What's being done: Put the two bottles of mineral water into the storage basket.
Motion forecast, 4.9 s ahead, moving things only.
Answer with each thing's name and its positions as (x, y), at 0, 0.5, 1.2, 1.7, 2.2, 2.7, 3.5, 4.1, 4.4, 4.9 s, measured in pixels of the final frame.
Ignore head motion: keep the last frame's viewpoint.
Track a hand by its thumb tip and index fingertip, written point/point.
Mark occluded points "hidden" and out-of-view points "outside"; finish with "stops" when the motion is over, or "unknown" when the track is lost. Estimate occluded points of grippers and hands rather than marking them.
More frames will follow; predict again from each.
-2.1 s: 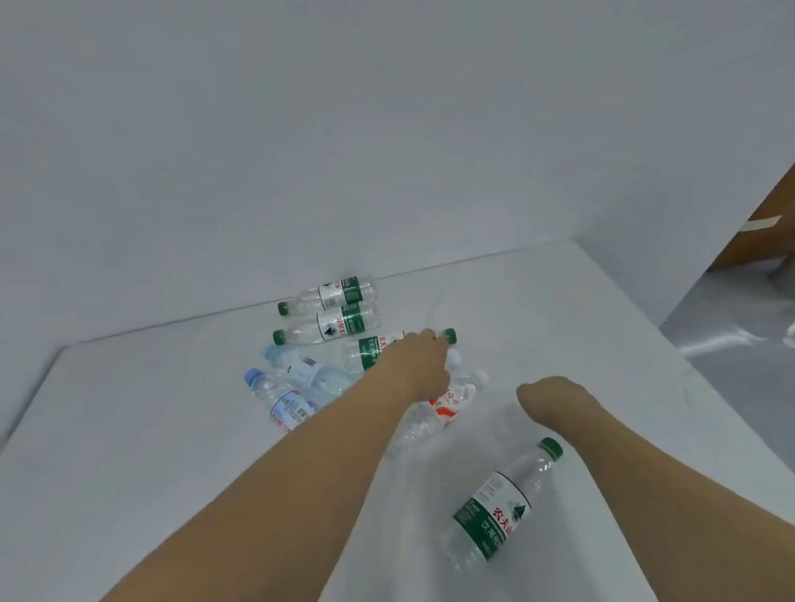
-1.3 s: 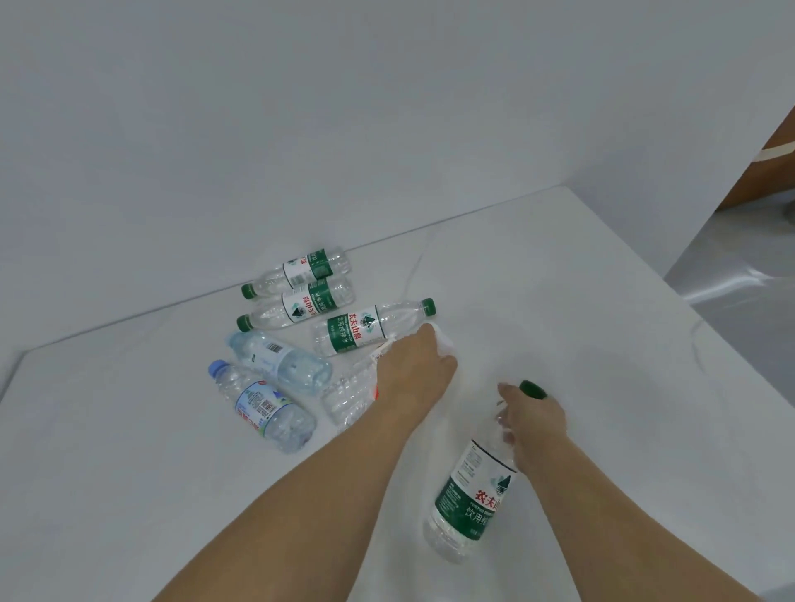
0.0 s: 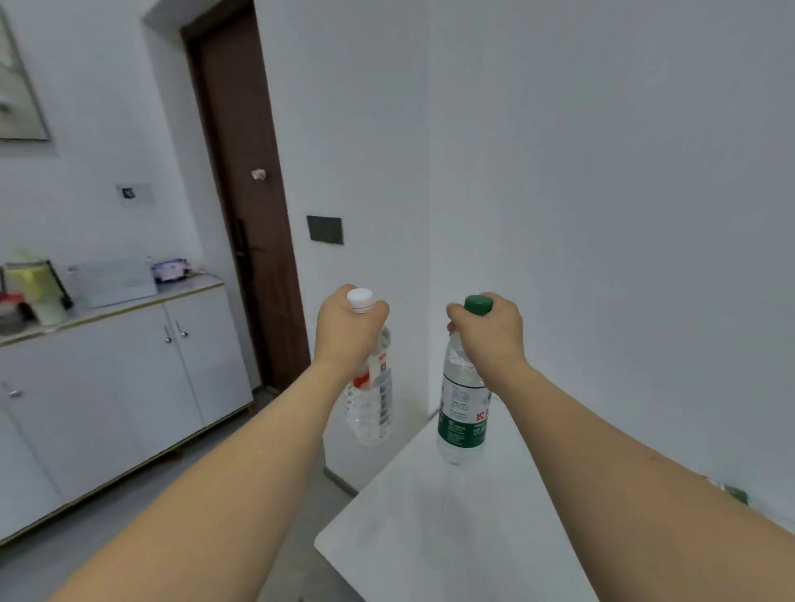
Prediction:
white-capped water bottle with red label: (369, 376) (179, 372) (163, 293) (94, 270) (104, 269) (98, 243) (80, 239) (90, 268) (89, 270) (84, 256)
green-capped water bottle with green label: (466, 385) (277, 360) (233, 286) (153, 265) (142, 251) (137, 235) (103, 234) (106, 263) (105, 264) (98, 252)
left hand: (378, 308)/(366, 314) (182, 303)/(171, 310) (166, 248)/(159, 247) (101, 236)/(90, 231) (106, 241)/(99, 237) (99, 223)/(95, 221) (78, 230)/(78, 225) (84, 262)/(92, 257) (80, 257)/(83, 256) (86, 235)/(82, 235)
right hand: (454, 310)/(457, 315) (259, 287)/(265, 295) (219, 237)/(223, 244) (150, 231)/(152, 236) (139, 227)/(141, 230) (130, 213)/(135, 216) (96, 219)/(105, 221) (97, 253)/(103, 255) (94, 254)/(99, 256) (115, 240)/(124, 237)

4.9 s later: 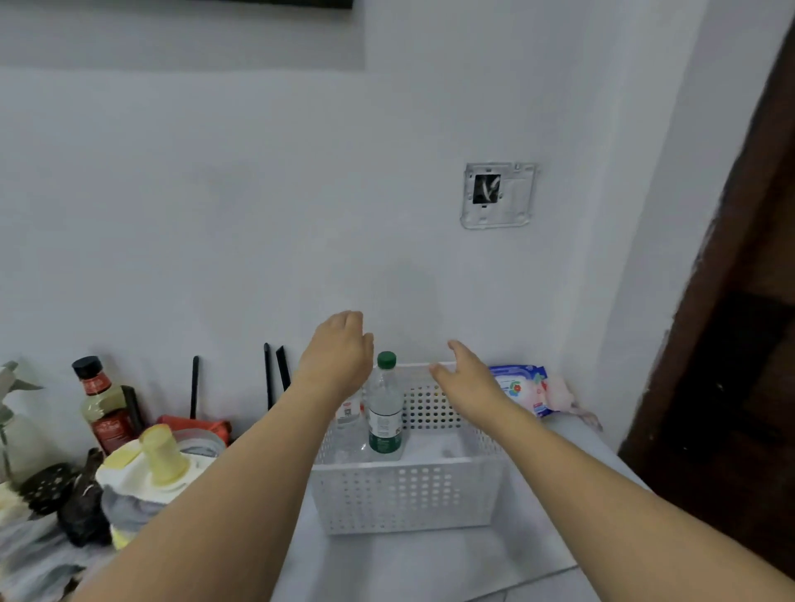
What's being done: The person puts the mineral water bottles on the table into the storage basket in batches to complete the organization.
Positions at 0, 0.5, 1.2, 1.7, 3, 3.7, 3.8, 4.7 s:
left hand: (365, 330)/(356, 319) (552, 355)/(537, 341) unknown
right hand: (433, 359)/(450, 337) (681, 434)/(721, 387) unknown

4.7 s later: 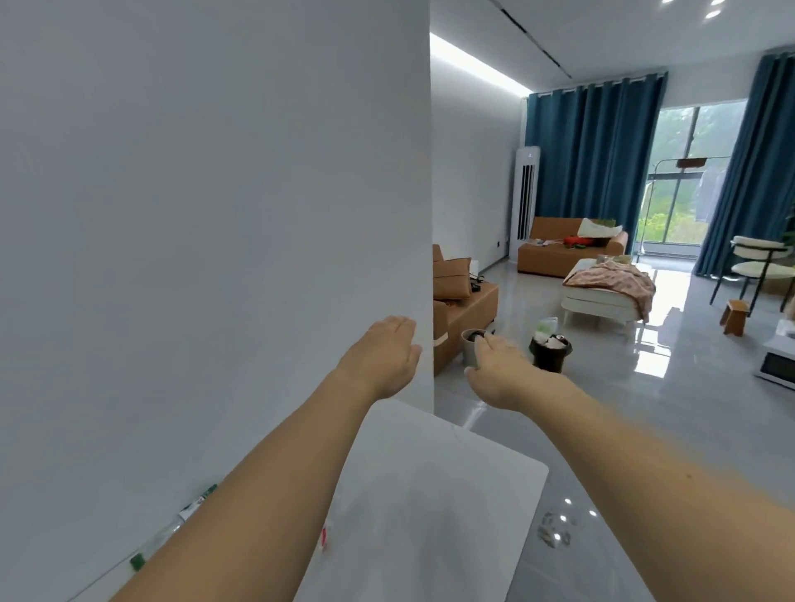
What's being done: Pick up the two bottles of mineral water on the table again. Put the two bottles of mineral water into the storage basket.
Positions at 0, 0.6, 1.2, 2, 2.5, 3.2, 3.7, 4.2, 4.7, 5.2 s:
blue-capped water bottle with blue label: outside outside outside outside (112, 523) hidden hidden hidden hidden hidden
pale blue water bottle: hidden (212, 594) (212, 594) outside (176, 476) outside hidden hidden hidden hidden
left hand: (417, 341)/(412, 319) (118, 410)/(88, 398) (112, 581)/(111, 590) outside (65, 467)/(55, 481) unknown
right hand: (468, 366)/(479, 339) (203, 397)/(202, 365) (199, 519)/(199, 513) outside (125, 446)/(134, 448) outside unknown

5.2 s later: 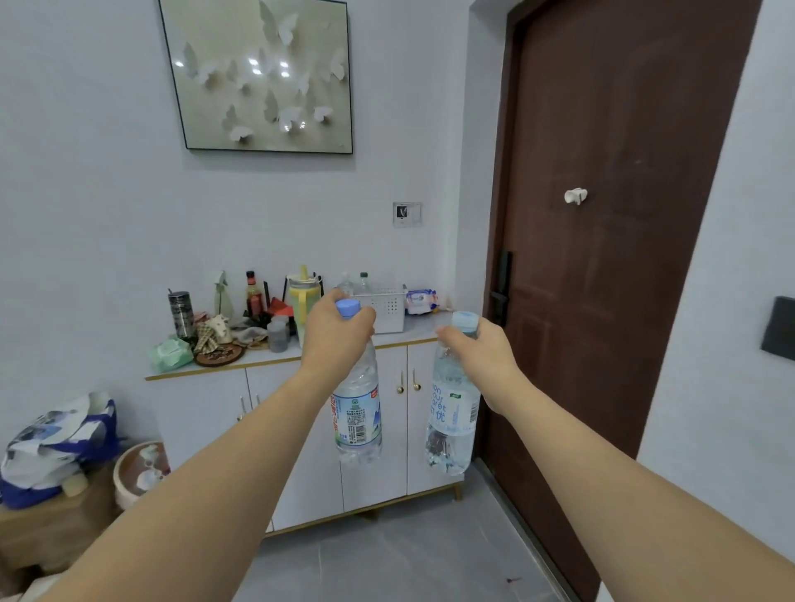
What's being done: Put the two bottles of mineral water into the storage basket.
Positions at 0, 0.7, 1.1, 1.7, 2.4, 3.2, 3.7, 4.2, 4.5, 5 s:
blue-capped water bottle with blue label: (356, 393) (369, 288) (375, 253) (372, 246) (380, 288) (380, 275) (380, 275) hidden hidden hidden
pale blue water bottle: (455, 400) (413, 288) (404, 255) (387, 247) (391, 278) (391, 281) (391, 281) hidden hidden hidden
left hand: (363, 314)/(356, 317) (377, 258)/(372, 258) (375, 229)/(370, 226) (377, 236)/(374, 232) (380, 280)/(381, 276) (402, 248)/(400, 248) (471, 248)/(472, 248) (578, 272)/(593, 268) (657, 328)/(701, 325) outside
right hand: (440, 329)/(444, 335) (410, 259)/(410, 262) (406, 229)/(409, 230) (384, 237)/(387, 237) (387, 280)/(390, 277) (427, 257)/(436, 251) (493, 259)/(510, 251) (590, 304)/(613, 309) (644, 406)/(708, 431) unknown

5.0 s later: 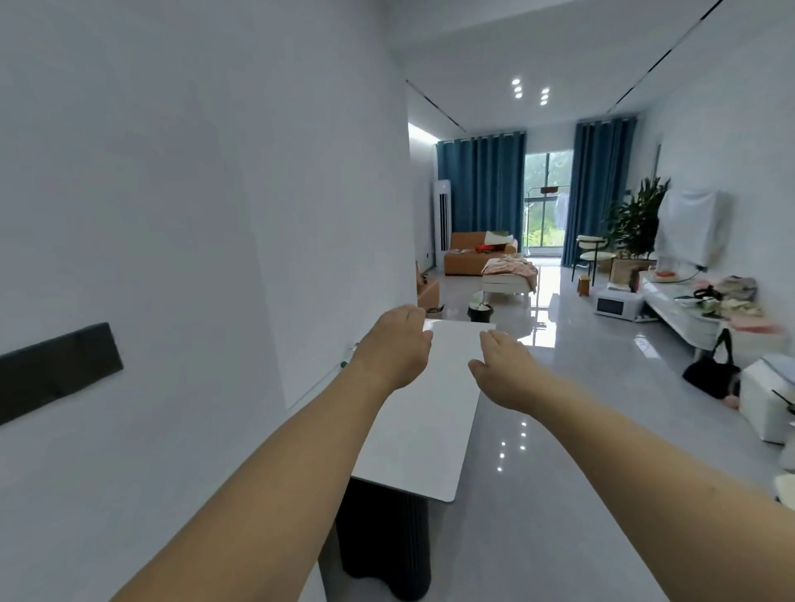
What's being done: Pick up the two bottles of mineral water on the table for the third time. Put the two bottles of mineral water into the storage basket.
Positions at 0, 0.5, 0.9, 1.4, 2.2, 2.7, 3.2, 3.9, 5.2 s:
green-capped water bottle with green label: hidden hidden hidden hidden hidden (404, 332) (404, 332) (399, 340) (435, 245)
white-capped water bottle with red label: hidden hidden hidden hidden hidden (416, 341) (416, 341) (412, 351) (423, 265)
left hand: (426, 328)/(419, 312) (461, 298)/(454, 289) (480, 267)/(476, 264) (501, 256)/(497, 258) (488, 241)/(485, 243) (415, 252)/(408, 253) (388, 286)/(380, 285) (406, 343)/(395, 347) (417, 239)/(408, 240)
right hand: (475, 358)/(484, 345) (503, 318)/(506, 310) (520, 276)/(522, 275) (530, 263)/(532, 258) (506, 246)/(509, 243) (434, 256)/(433, 255) (413, 287)/(412, 289) (406, 338)/(408, 350) (408, 248)/(406, 252)

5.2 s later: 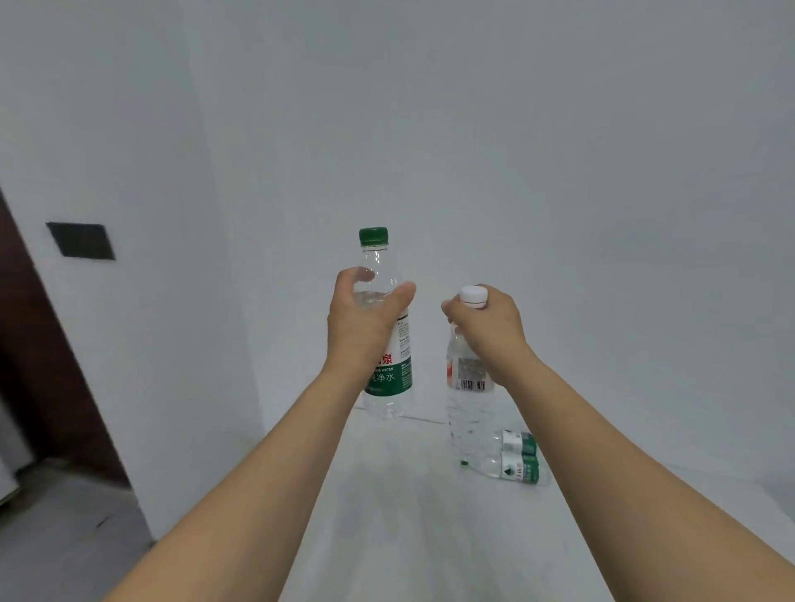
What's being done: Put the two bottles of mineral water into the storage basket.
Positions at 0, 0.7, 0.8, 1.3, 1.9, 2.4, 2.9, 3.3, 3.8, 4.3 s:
green-capped water bottle with green label: (385, 329) outside outside outside outside outside outside outside outside outside
white-capped water bottle with red label: (471, 376) (80, 375) (47, 374) outside outside outside outside outside outside outside
left hand: (411, 286)/(378, 276) outside outside outside outside outside outside outside outside outside
right hand: (447, 305)/(456, 312) outside outside outside outside outside outside outside outside outside

